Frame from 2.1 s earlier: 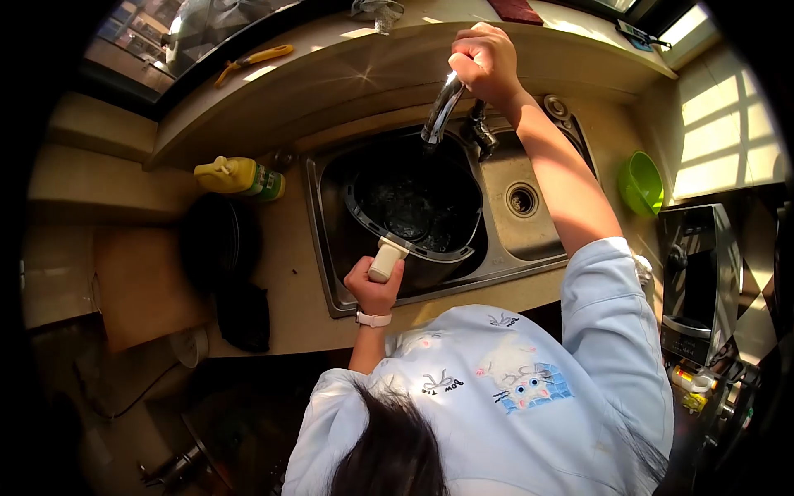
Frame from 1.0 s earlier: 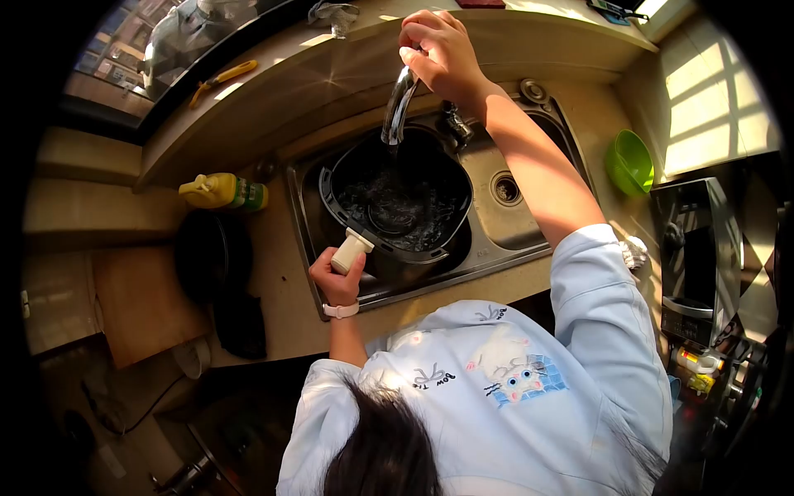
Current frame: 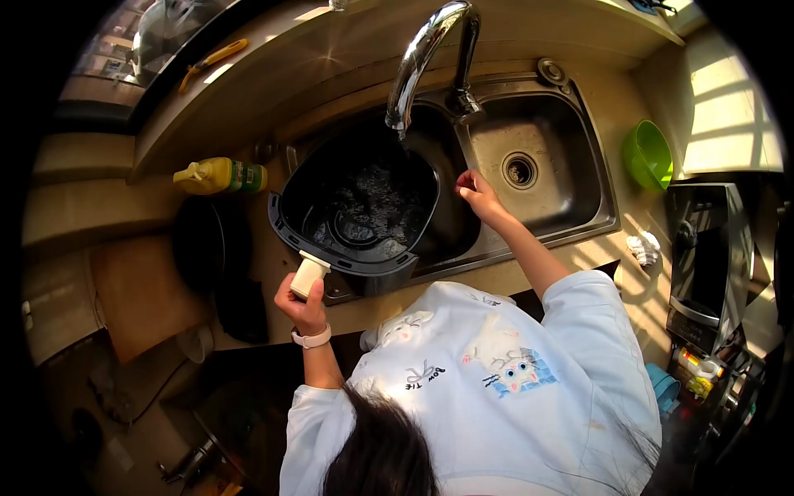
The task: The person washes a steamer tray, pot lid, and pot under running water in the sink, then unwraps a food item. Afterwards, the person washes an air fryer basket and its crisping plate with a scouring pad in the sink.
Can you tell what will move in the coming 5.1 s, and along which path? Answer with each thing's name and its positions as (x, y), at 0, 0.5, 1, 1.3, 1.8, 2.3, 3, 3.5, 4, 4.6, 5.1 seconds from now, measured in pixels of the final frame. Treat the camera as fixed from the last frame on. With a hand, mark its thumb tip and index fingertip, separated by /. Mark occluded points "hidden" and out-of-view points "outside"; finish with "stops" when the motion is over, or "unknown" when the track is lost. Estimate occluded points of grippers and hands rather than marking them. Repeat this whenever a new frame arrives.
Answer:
black air fryer basket with cream handle: (356, 211) (353, 246) (335, 245) (332, 250) (344, 255) (362, 257) (384, 188) (389, 173) (374, 147) (380, 171) (413, 195)
left hand: (319, 280)/(311, 284) (335, 248)/(310, 250) (363, 221)/(334, 212) (364, 218)/(340, 212) (286, 254)/(296, 273) (316, 318)/(333, 319) (412, 306)/(412, 291) (423, 284)/(421, 271) (415, 257)/(410, 240) (413, 270)/(411, 262) (382, 287)/(394, 277)
right hand: (456, 189)/(459, 183) (492, 234)/(490, 232) (509, 244)/(506, 243) (510, 241)/(507, 241) (503, 240)/(502, 240) (443, 146)/(440, 116) (473, 119)/(450, 96) (472, 138)/(468, 128) (469, 145)/(463, 125) (465, 119)/(462, 139) (468, 117)/(468, 137)

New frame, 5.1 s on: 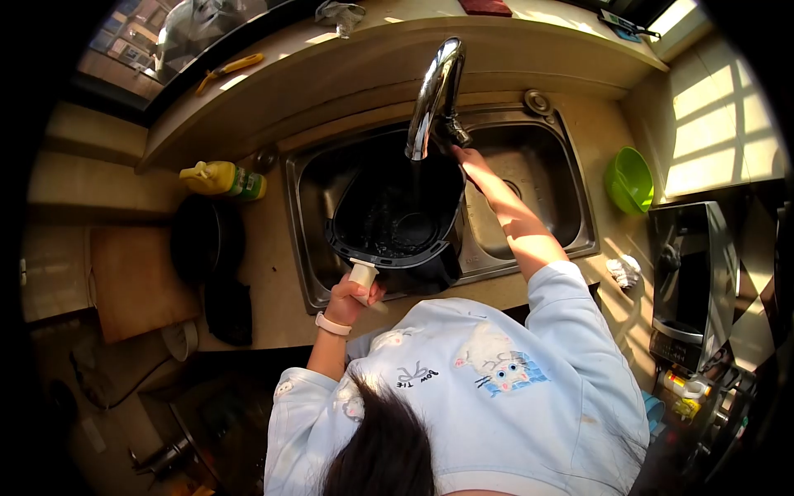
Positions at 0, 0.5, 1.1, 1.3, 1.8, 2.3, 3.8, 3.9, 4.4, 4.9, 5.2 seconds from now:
black air fryer basket with cream handle: (397, 211) (399, 245) (318, 242) (310, 224) (298, 233) (287, 260) (275, 271) stops
steel wool scouring pad: hidden hidden hidden (431, 225) (421, 209) (427, 193) (332, 189) (311, 181) (226, 180) (219, 186) (237, 194)
left hand: (361, 289)/(373, 282) (359, 290)/(371, 290) (345, 276)/(317, 277) (352, 276)/(325, 273) (260, 285)/(251, 288) (250, 327)/(253, 317) (224, 138)/(227, 142) (219, 142)/(223, 144) (215, 144)/(222, 146) (212, 146)/(218, 147) (161, 180)/(158, 170)
right hand: (453, 142)/(452, 162) (441, 133)/(440, 146) (419, 216)/(420, 211) (415, 249)/(411, 235) (415, 216)/(416, 206) (432, 175)/(418, 177) (329, 187)/(335, 172) (308, 180)/(313, 160) (231, 183)/(232, 157) (226, 189)/(221, 165) (241, 193)/(240, 170)

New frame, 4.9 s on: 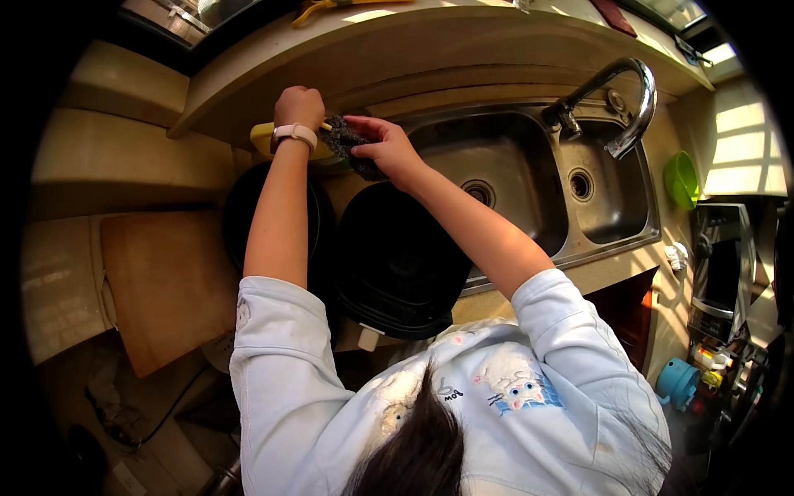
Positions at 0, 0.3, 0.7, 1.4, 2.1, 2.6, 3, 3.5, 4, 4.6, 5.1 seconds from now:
black air fryer basket with cream handle: (401, 258) (401, 258) (399, 266) (407, 266) (406, 264) (409, 262) (414, 263) (422, 268) (431, 272) (428, 265) (418, 263)
steel wool scouring pad: (351, 145) (389, 156) (393, 233) (370, 262) (359, 285) (381, 296) (411, 316) (440, 318) (425, 326) (367, 274) (414, 208)
left hand: (310, 95)/(313, 99) (270, 119)/(267, 102) (350, 330)/(343, 321) (352, 307)/(348, 307) (350, 309)/(355, 315) (353, 309)/(355, 313) (354, 309)/(350, 308) (357, 305)/(352, 303) (359, 302)/(358, 301) stops
right hand: (353, 151)/(343, 118) (396, 157)/(386, 127) (405, 246)/(393, 223) (383, 273)/(379, 270) (369, 290)/(365, 287) (394, 303)/(391, 303) (427, 321)/(419, 322) (456, 317)/(451, 320) (442, 326)/(437, 325) (373, 287)/(367, 279) (417, 222)/(410, 212)

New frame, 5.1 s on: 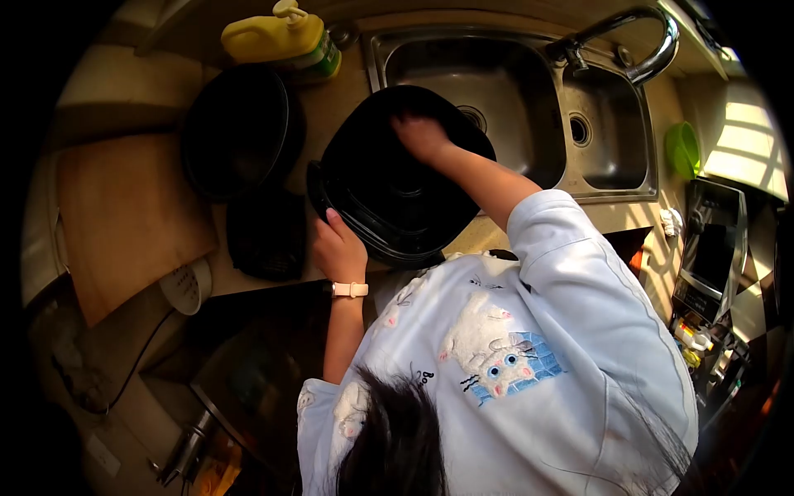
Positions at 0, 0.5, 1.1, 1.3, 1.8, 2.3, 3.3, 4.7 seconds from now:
black air fryer basket with cream handle: (399, 176) (401, 177) (404, 176) (398, 180) (405, 186) (408, 190) (399, 191) (417, 194)
steel wool scouring pad: (399, 118) hidden hidden hidden (475, 145) (364, 132) hidden hidden
right hand: (401, 133)/(394, 122) (411, 143)/(410, 135) (381, 217)/(374, 210) (393, 160)/(385, 152) (461, 167)/(462, 160) (361, 172)/(357, 169) (464, 193)/(465, 189) (388, 182)/(375, 183)

